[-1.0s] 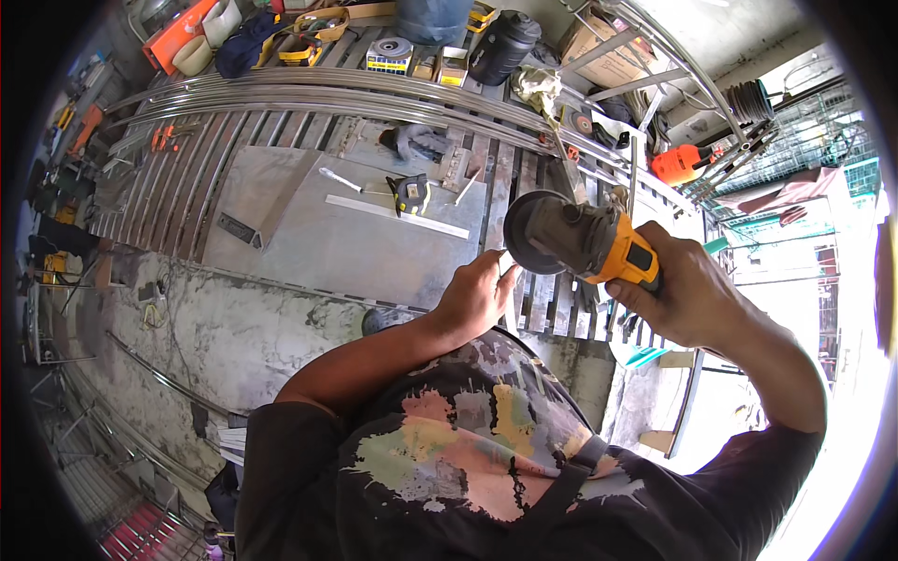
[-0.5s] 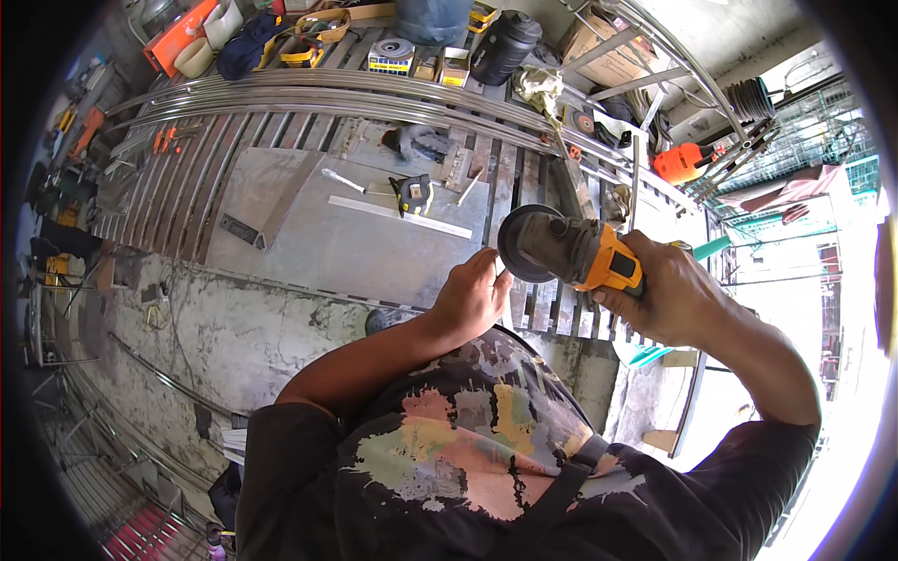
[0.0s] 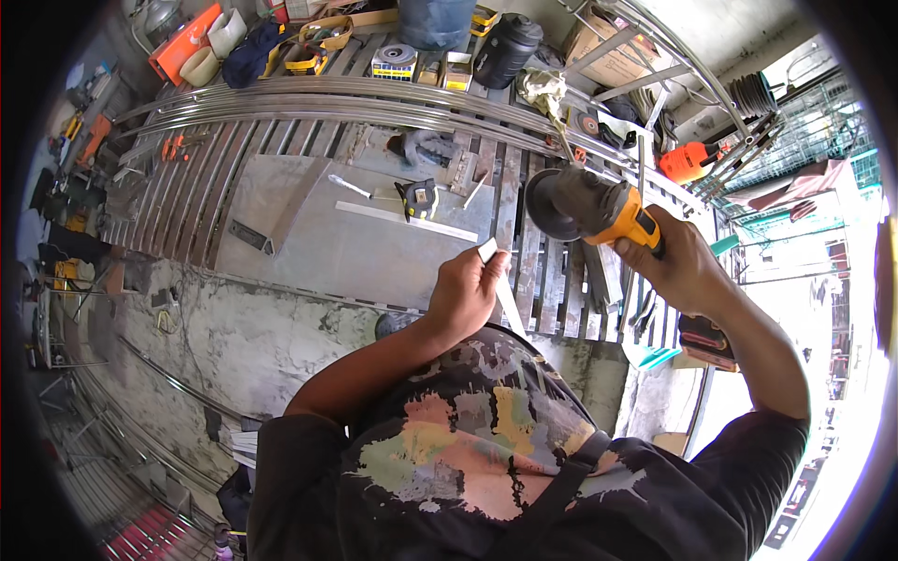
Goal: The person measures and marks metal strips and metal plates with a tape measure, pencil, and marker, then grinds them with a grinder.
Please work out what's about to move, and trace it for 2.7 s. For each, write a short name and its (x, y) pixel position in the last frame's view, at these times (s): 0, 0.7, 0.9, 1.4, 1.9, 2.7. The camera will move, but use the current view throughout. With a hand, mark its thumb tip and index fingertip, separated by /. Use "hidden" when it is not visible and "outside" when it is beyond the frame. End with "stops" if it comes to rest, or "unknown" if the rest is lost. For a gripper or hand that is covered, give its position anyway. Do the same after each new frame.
yellow and black cordless angle grinder: (638, 229) (583, 305) (554, 292) (536, 231) (526, 231) (520, 232)
dark rectangular metal bar: (592, 252) (592, 252) (592, 252) (592, 252) (578, 203) (571, 197)
left hand: (504, 257)/(502, 254) (454, 236)/(464, 253) (447, 238)/(458, 253) (437, 263)/(444, 273) (422, 267)/(432, 277) (430, 264)/(440, 277)
right hand: (618, 244)/(636, 239) (580, 299)/(573, 288) (535, 291)/(543, 277) (519, 223)/(536, 210) (568, 249)/(593, 237) (536, 258)/(536, 250)

